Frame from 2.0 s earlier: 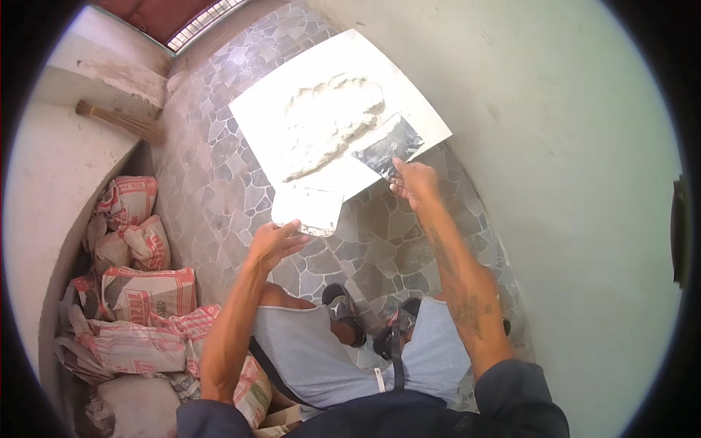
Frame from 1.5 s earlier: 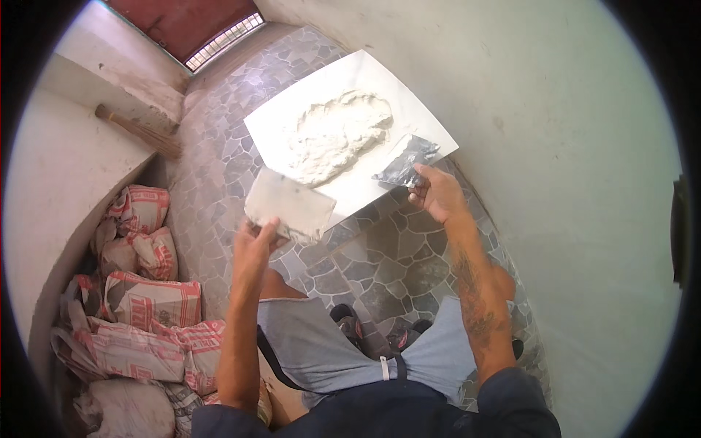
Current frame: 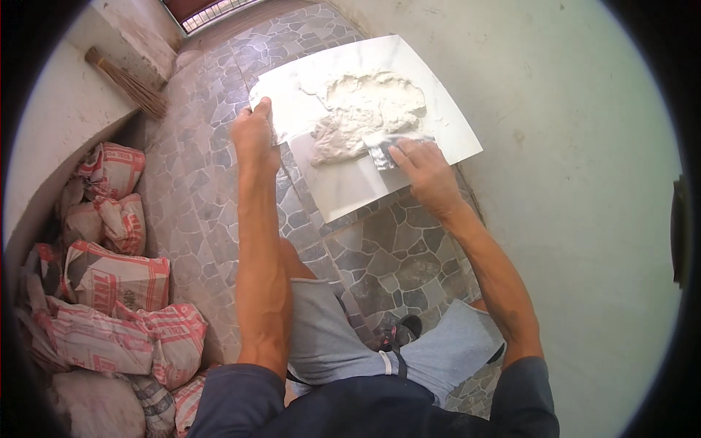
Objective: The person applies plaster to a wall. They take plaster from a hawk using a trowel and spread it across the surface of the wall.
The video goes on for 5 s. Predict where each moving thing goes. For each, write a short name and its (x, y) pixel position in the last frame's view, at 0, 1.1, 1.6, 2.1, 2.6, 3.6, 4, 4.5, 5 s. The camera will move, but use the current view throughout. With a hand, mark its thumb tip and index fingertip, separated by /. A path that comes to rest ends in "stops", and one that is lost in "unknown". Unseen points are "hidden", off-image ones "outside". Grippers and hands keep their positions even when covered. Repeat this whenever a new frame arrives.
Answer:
white plastic plaster scraper: (287, 107) (307, 107) (311, 107) (315, 106) (315, 107) (322, 109) (326, 108) (330, 110) (344, 117)
dark metal plaster scraper: (392, 151) (400, 148) (391, 164) (416, 141) (402, 146) (413, 145) (425, 134) (403, 154) (422, 130)
left hand: (265, 98)/(270, 97) (281, 95)/(282, 96) (286, 92)/(288, 93) (291, 92)/(288, 92) (289, 93)/(289, 92) (297, 92)/(293, 92) (300, 90)/(295, 89) (307, 92)/(300, 89) (323, 98)/(317, 96)
right hand: (411, 166)/(397, 148) (418, 167)/(410, 146) (404, 179)/(391, 160) (425, 150)/(418, 133) (420, 158)/(408, 141) (428, 153)/(423, 139) (436, 146)/(432, 134) (425, 167)/(414, 150) (444, 142)/(440, 128)

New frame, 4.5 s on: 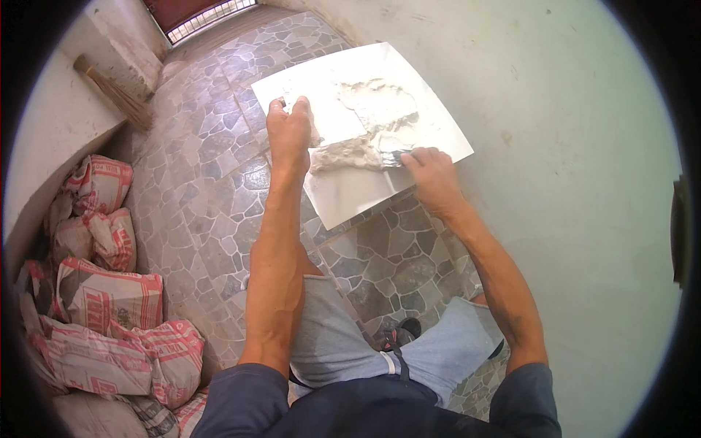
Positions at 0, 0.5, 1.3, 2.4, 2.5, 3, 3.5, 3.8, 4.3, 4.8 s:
white plastic plaster scraper: (328, 116) (341, 123) (338, 119) (332, 119) (336, 119) (350, 126) (368, 125) (411, 122) (461, 145) (489, 167)
dark metal plaster scraper: (399, 158) (418, 134) (440, 164) (411, 116) (419, 100) (386, 128) (439, 132) (481, 150) (496, 156) (533, 230)
left hand: (304, 98)/(295, 96) (320, 104)/(312, 103) (319, 100)/(316, 97) (307, 104)/(308, 102) (312, 106)/(315, 104) (331, 108)/(339, 106) (342, 99)/(349, 95) (386, 101)/(389, 94) (452, 124)/(459, 123) (483, 150)/(489, 152)
right hand: (420, 170)/(409, 154) (439, 145)/(434, 132) (456, 164)/(452, 164) (431, 119)/(423, 114) (435, 112)/(427, 107) (410, 152)/(390, 129) (461, 156)/(445, 133) (494, 164)/(487, 156) (518, 143)/(498, 142) (553, 224)/(536, 220)

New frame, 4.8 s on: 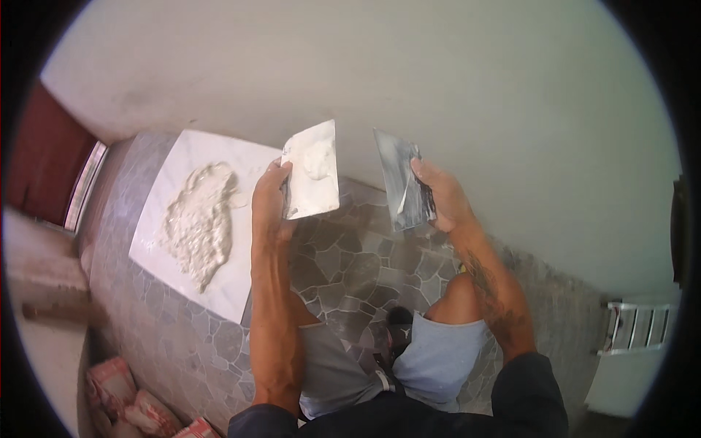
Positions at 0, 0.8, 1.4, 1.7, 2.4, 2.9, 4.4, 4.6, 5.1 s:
white plastic plaster scraper: (312, 170) (447, 197) (492, 210) (475, 210) (434, 229) (457, 246) (487, 237) (477, 225) (481, 224)
dark metal plaster scraper: (403, 181) (528, 237) (515, 249) (484, 268) (465, 289) (466, 355) (507, 372) (545, 316) (545, 283)
small black and yellow can: hidden (475, 269) (475, 269) (475, 269) (475, 277) (482, 351) (484, 422) stops
left hand: (291, 164)/(304, 155) (436, 176)/(442, 177) (488, 194)/(494, 196) (471, 192)/(472, 189) (432, 215)/(435, 212) (456, 229)/(459, 227) (483, 218)/(486, 215) (474, 207)/(477, 205) (477, 208)/(481, 206)
right hand: (417, 158)/(400, 167) (551, 244)/(541, 238) (517, 271)/(527, 251) (487, 279)/(488, 273) (464, 294)/(464, 292) (464, 365)/(465, 363) (503, 381)/(499, 380) (545, 329)/(546, 321) (552, 294)/(550, 285)

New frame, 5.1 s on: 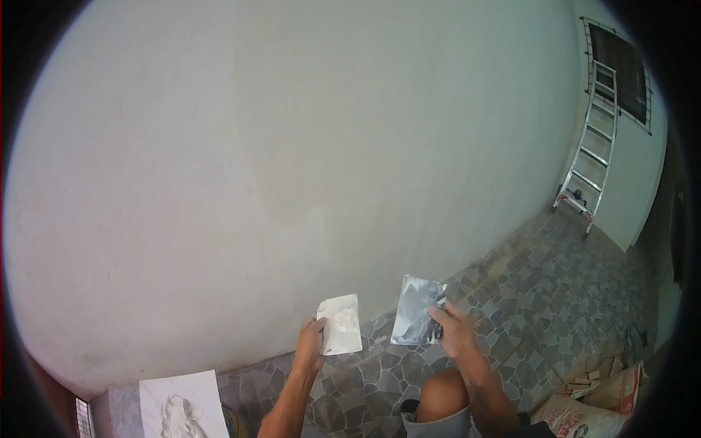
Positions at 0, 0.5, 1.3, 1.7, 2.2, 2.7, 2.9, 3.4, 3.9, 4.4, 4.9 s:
white plastic plaster scraper: (340, 325) (347, 314) (352, 313) (350, 306) (397, 310) (386, 306) (381, 303) (384, 282) (381, 290) (357, 346) (344, 356)
dark metal plaster scraper: (419, 311) (414, 324) (425, 315) (397, 340) (400, 334) (406, 317) (399, 305) (399, 291) (410, 287) (412, 306) (406, 298)
left hand: (325, 319)/(330, 314) (327, 310)/(332, 305) (333, 303)/(339, 299) (328, 303)/(327, 293) (371, 339)/(383, 317) (362, 335)/(380, 313) (354, 331)/(376, 310) (364, 305)/(380, 284) (363, 304)/(382, 289) (346, 360)/(355, 342) (333, 369)/(338, 351)
right hand: (433, 310)/(428, 306) (427, 320)/(421, 319) (435, 316)/(430, 313) (411, 340)/(408, 334) (408, 327)/(400, 317) (408, 310)/(401, 302) (401, 303)/(396, 298) (408, 288)/(400, 283) (425, 286)/(417, 282) (416, 308)/(414, 304) (413, 294)/(412, 293)

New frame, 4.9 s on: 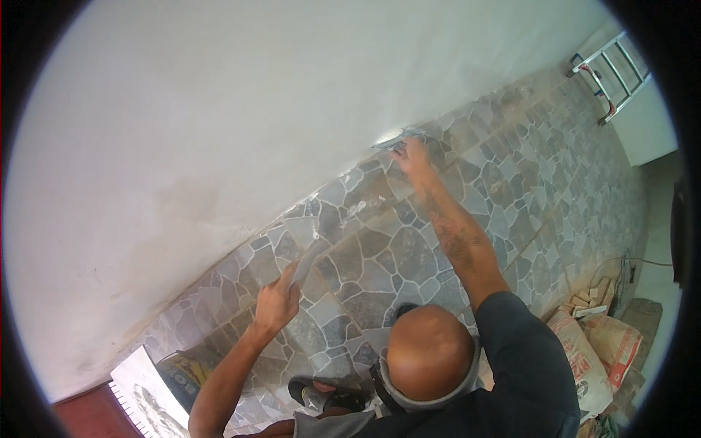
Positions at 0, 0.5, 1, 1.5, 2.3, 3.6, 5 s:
dark metal plaster scraper: (396, 141) (416, 44) (396, 119) (377, 140) (413, 115) hidden (405, 77)
left hand: (296, 285)/(297, 256) (304, 276)/(306, 248) (294, 285)/(289, 259) (298, 285)/(293, 258) (303, 283)/(298, 256) (308, 270)/(302, 243) (295, 278)/(287, 250)
right hand: (408, 136)/(404, 132) (393, 50)/(401, 44) (402, 128)/(396, 124) (383, 128)/(381, 126) (424, 120)/(419, 116) unknown

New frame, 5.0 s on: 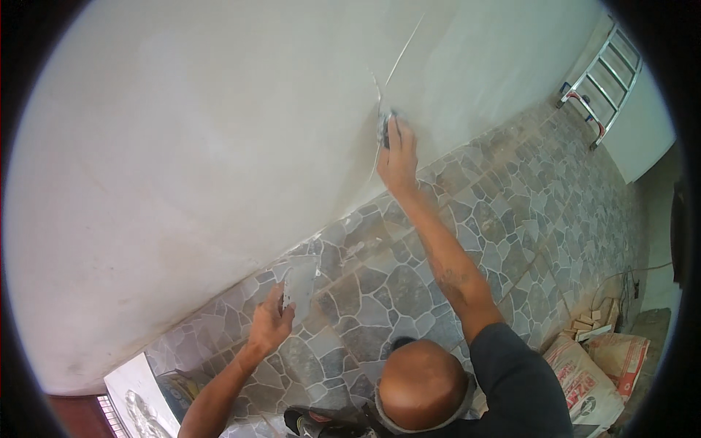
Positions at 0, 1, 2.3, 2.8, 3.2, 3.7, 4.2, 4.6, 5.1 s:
white plastic plaster scraper: (298, 285) (296, 285) (288, 308) (298, 302) (290, 313) stops
dark metal plaster scraper: (387, 128) (386, 123) (368, 204) (347, 159) (391, 202) (384, 172) (397, 185) (346, 154) (400, 142)
left hand: (292, 308)/(285, 282) (288, 303)/(282, 279) (283, 318)/(275, 298) (290, 314)/(286, 292) (284, 324)/(279, 301) (282, 324)/(277, 302) (281, 322)/(275, 301) (287, 318)/(282, 297) (287, 323)/(281, 300)
right hand: (390, 142)/(395, 118) (387, 139)/(385, 112) (370, 204)/(371, 200) (339, 177)/(342, 175) (391, 209)/(397, 203) (387, 158)/(382, 159) (395, 176)/(394, 179) (349, 171)/(350, 162) (397, 135)/(397, 135)

